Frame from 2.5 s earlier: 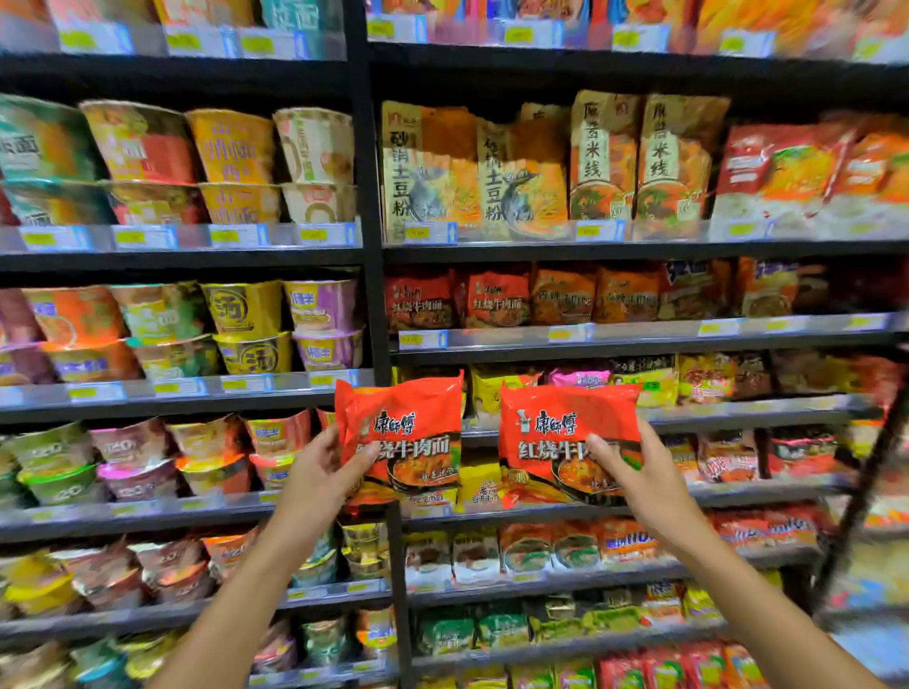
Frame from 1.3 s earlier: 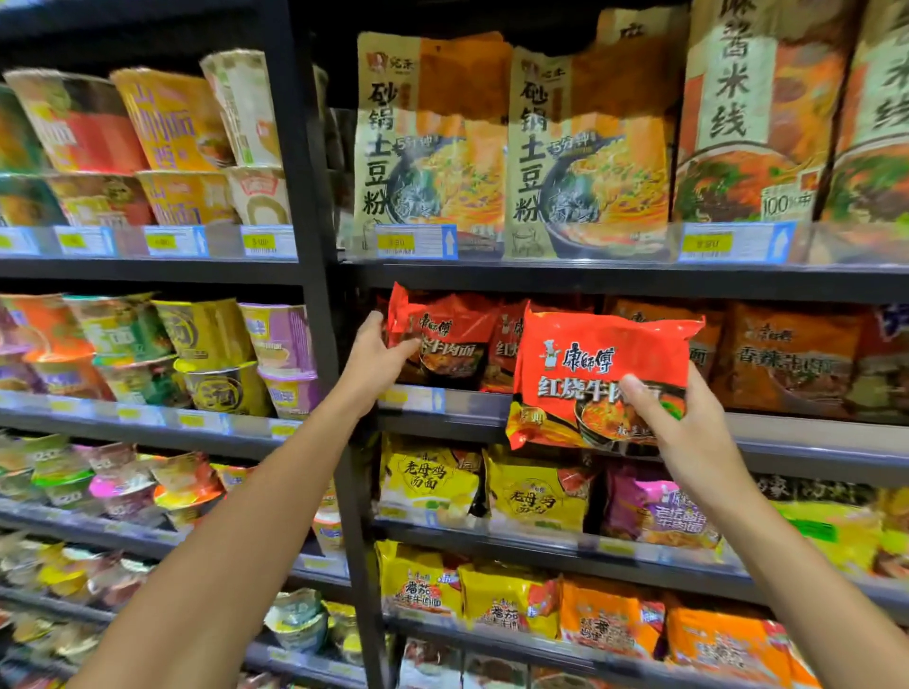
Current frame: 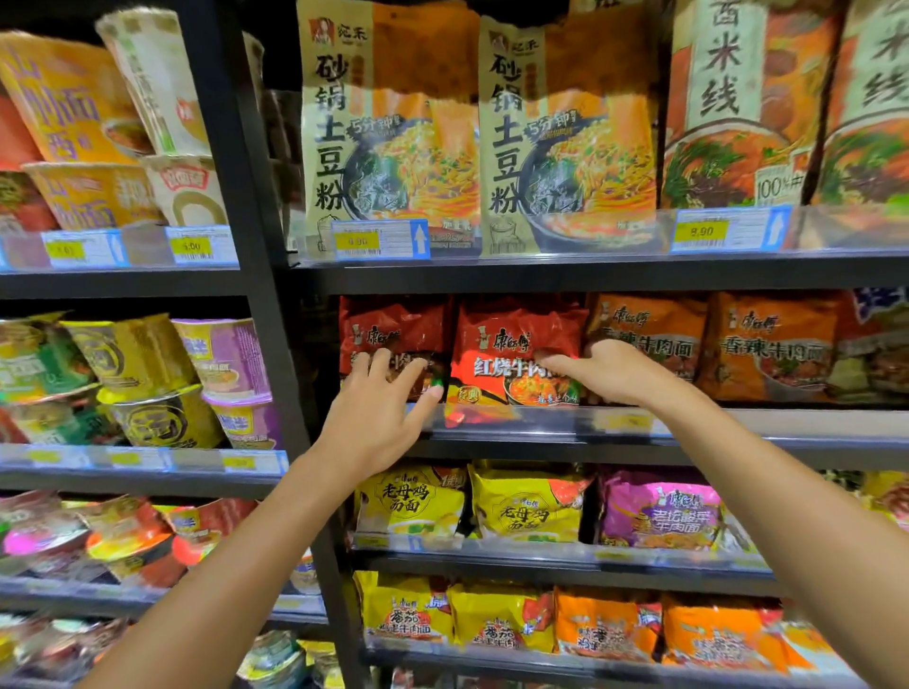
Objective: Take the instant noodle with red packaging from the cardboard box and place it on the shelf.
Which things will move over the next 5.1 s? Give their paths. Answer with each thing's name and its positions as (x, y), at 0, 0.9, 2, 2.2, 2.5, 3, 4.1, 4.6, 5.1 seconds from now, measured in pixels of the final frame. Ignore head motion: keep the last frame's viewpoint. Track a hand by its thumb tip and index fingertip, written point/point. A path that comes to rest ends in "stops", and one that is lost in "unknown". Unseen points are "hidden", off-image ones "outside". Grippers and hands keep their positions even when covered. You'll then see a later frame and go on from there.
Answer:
red instant noodle packet: (516, 358) (519, 378) stops
left hand: (433, 387)/(415, 360) (406, 462)/(402, 416) outside outside outside outside outside unknown
right hand: (540, 358)/(595, 384) (528, 438)/(554, 451) outside outside outside outside outside outside outside

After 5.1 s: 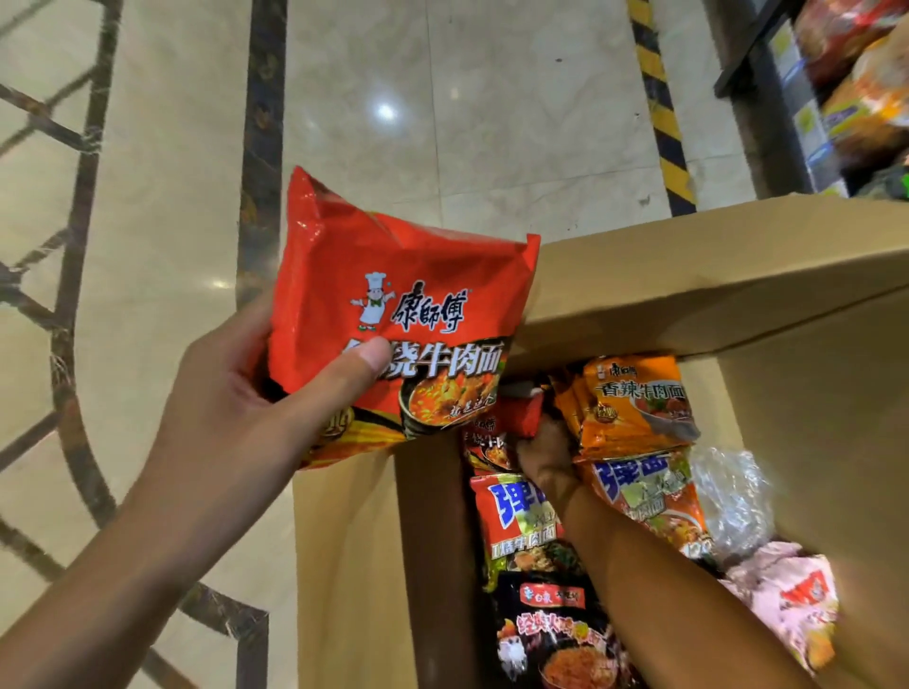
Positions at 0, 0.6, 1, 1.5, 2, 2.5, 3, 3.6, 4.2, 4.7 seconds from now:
red instant noodle packet: (500, 428) (725, 450) hidden hidden hidden hidden hidden hidden hidden hidden
right hand: (510, 440)/(516, 424) (762, 467)/(765, 447) unknown

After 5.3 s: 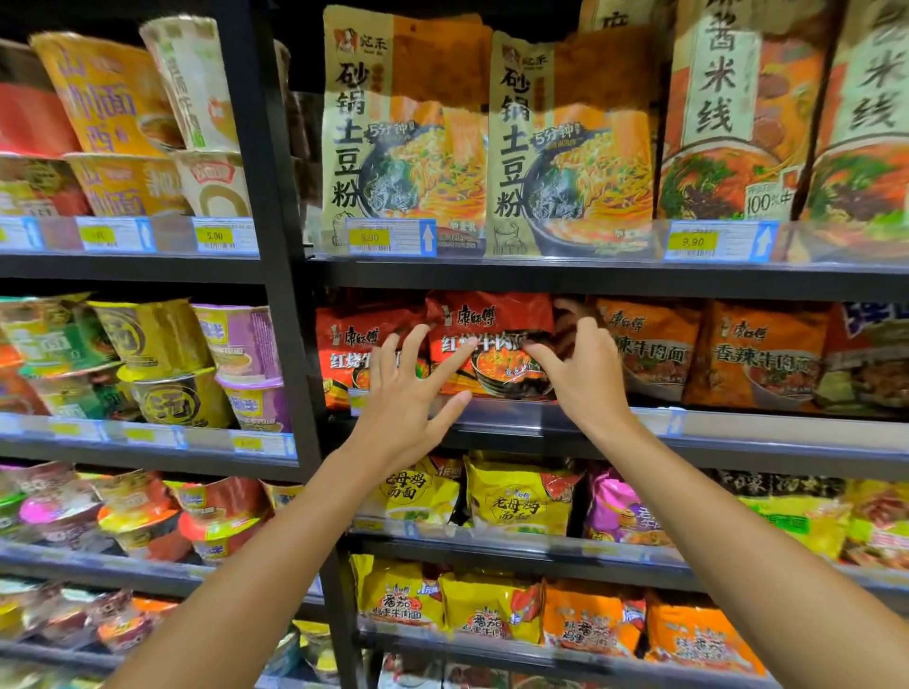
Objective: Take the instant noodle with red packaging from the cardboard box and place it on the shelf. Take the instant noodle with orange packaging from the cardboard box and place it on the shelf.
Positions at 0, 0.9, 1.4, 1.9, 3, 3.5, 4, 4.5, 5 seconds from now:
left hand: (463, 390)/(470, 340) (457, 407)/(468, 353) (422, 418)/(418, 376) outside/(216, 642) outside outside outside outside outside
right hand: (528, 343)/(566, 349) (511, 384)/(507, 336) (504, 406)/(495, 360) (337, 636)/(316, 592) outside outside outside outside outside

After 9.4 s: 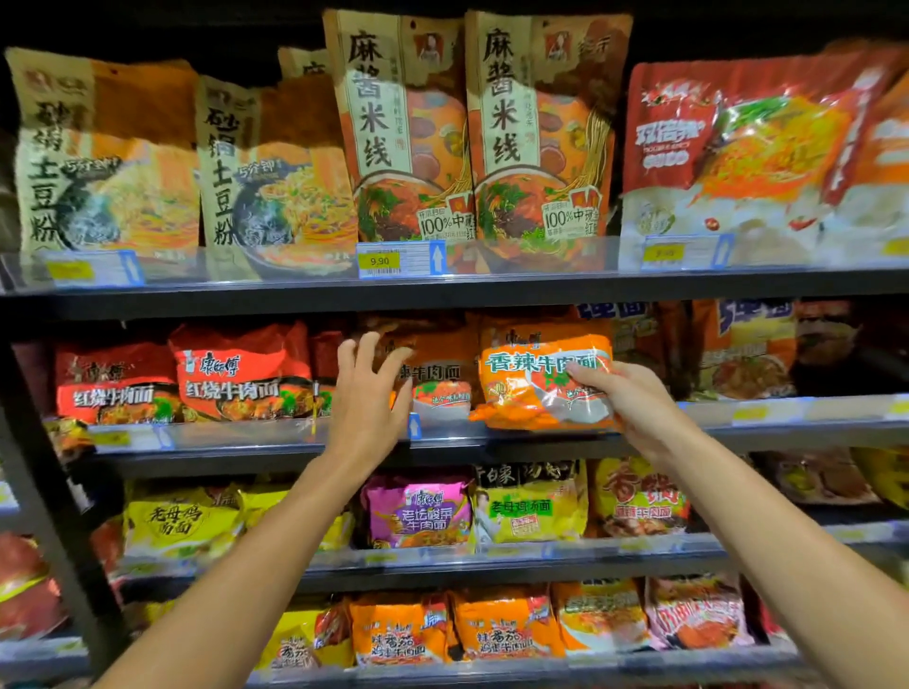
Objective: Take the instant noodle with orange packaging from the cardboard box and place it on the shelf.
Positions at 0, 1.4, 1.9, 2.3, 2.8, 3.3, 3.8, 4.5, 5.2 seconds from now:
orange instant noodle packet: (423, 367) (404, 362) (404, 362) hidden hidden hidden hidden hidden hidden
orange instant noodle packet: (545, 375) (523, 355) hidden hidden hidden hidden hidden hidden hidden
left hand: (405, 381)/(402, 350) (422, 423)/(414, 397) outside unknown
right hand: (567, 369)/(563, 375) (512, 418)/(511, 399) outside outside outside outside outside outside outside

